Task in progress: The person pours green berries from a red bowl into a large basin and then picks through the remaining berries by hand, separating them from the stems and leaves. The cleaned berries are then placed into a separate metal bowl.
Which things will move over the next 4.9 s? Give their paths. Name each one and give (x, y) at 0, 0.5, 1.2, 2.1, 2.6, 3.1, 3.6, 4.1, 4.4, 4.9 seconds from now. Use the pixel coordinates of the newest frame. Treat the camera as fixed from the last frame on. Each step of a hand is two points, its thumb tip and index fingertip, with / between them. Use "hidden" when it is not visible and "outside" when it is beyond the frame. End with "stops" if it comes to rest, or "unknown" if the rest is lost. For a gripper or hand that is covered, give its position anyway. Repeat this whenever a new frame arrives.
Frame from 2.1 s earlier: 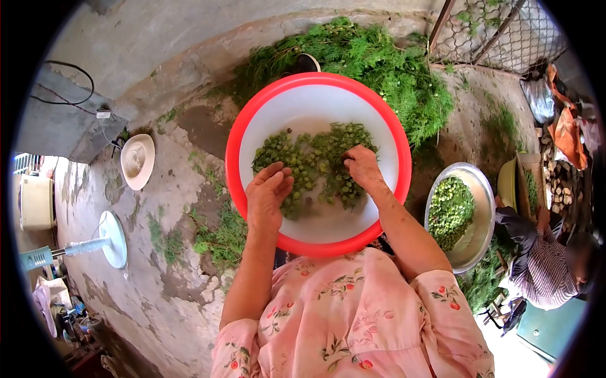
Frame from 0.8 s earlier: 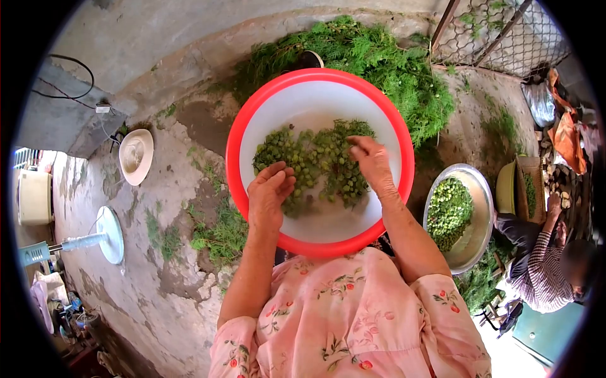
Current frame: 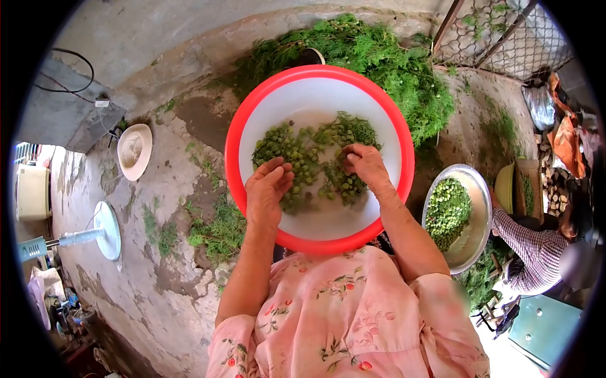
left hand: (279, 167)/(280, 159) (278, 166)/(280, 159) (273, 167)/(273, 159) (273, 169)/(269, 160) (272, 168)/(268, 158) (275, 168)/(272, 159) (280, 169)/(281, 159) (274, 167)/(274, 158) stops
right hand: (350, 154)/(344, 150) (330, 183)/(321, 179) (328, 164)/(323, 152) (330, 150)/(327, 138) (334, 148)/(333, 136) (328, 159)/(329, 146) (343, 141)/(338, 142) (433, 152)/(434, 143) (324, 158)/(318, 145) (342, 141)/(336, 131)

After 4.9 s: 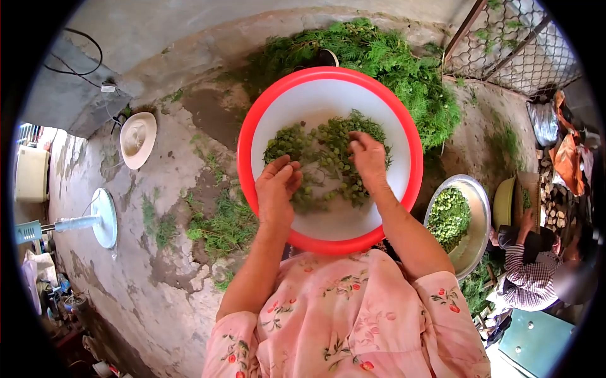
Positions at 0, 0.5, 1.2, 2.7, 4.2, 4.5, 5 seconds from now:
heap of green berries with sprigs: (331, 156) (337, 153) (336, 154) (346, 153) stops
right hand: (354, 144)/(349, 134) (335, 180)/(330, 172) (352, 173)/(344, 168) (353, 179)/(353, 170) (349, 186)/(344, 167) (337, 215)/(333, 210) (334, 203)/(333, 199)

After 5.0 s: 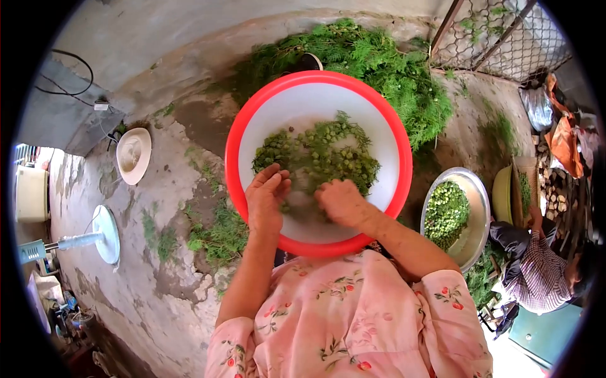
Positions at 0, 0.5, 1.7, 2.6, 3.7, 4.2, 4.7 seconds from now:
heap of green berries with sprigs: (329, 158) (324, 162) (323, 163) (318, 167) stops
left hand: (277, 174)/(277, 166) (273, 174)/(273, 166) (246, 177)/(241, 164) (257, 182)/(245, 166) (274, 190)/(275, 182) (275, 197)/(277, 185) (264, 194)/(264, 183)
right hand: (325, 206)/(324, 203) (336, 172)/(333, 158) (309, 155)/(310, 138) (311, 168)/(303, 162) (307, 153)/(306, 148) (315, 152)/(316, 148) (320, 143)/(322, 140)

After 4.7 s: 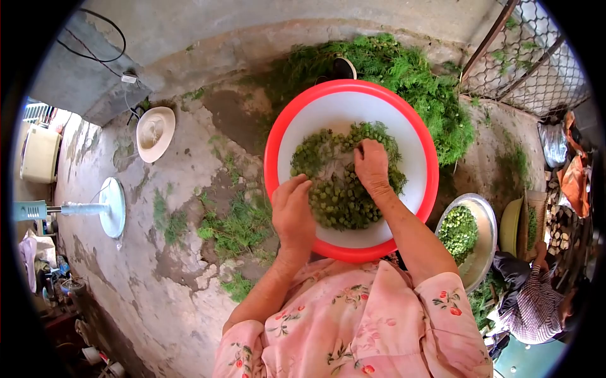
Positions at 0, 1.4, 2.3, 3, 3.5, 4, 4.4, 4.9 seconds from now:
heap of green berries with sprigs: (350, 176) (360, 172) (352, 172) (360, 171) (369, 165) (372, 156) stops
right hand: (356, 152)/(358, 149) (447, 198)/(448, 192) (369, 190)/(364, 180) (369, 196)/(362, 187) (312, 211)/(308, 207) (392, 191)/(390, 191) (348, 179)/(343, 170) (314, 184)/(303, 176)

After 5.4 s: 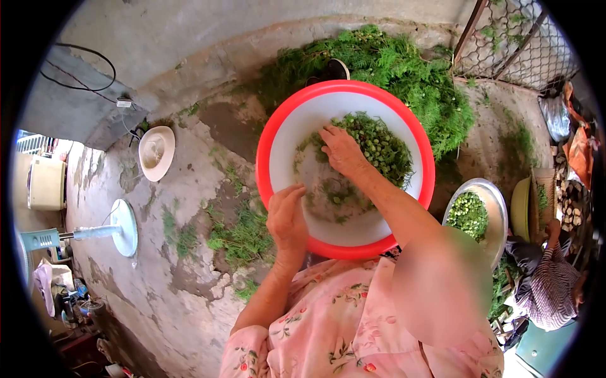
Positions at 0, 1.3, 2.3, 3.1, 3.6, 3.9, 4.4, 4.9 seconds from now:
left hand: (297, 198)/(299, 190) (276, 151)/(268, 128) (271, 173)/(264, 141) (271, 173)/(265, 142) (271, 172)/(265, 143) (271, 171)/(265, 142) (273, 169)/(266, 142) (279, 169)/(266, 142)
right hand: (326, 148)/(324, 138) (332, 188)/(326, 181) (319, 207)/(312, 199) (437, 122)/(436, 116) (354, 178)/(349, 170) (356, 193)/(349, 186) (361, 204)/(355, 195) (359, 190)/(355, 180)

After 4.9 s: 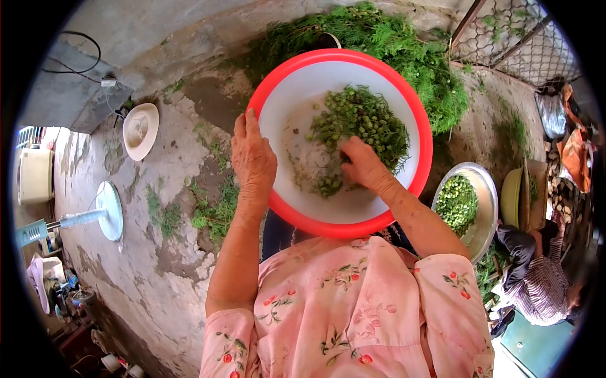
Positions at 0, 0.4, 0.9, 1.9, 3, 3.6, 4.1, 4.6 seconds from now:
left hand: (261, 140)/(249, 110) (263, 140)/(249, 110) (264, 139)/(251, 110) (268, 138)/(263, 110) (316, 149)/(316, 148) (324, 157)/(325, 156) (310, 150)/(309, 149) (301, 152)/(304, 149)
right hand: (347, 165)/(344, 154) (350, 145)/(350, 134) (354, 151)/(349, 144) (339, 155)/(339, 148) (331, 172)/(318, 161) (333, 153)/(331, 146) (335, 153)/(336, 143) (341, 156)/(331, 146)

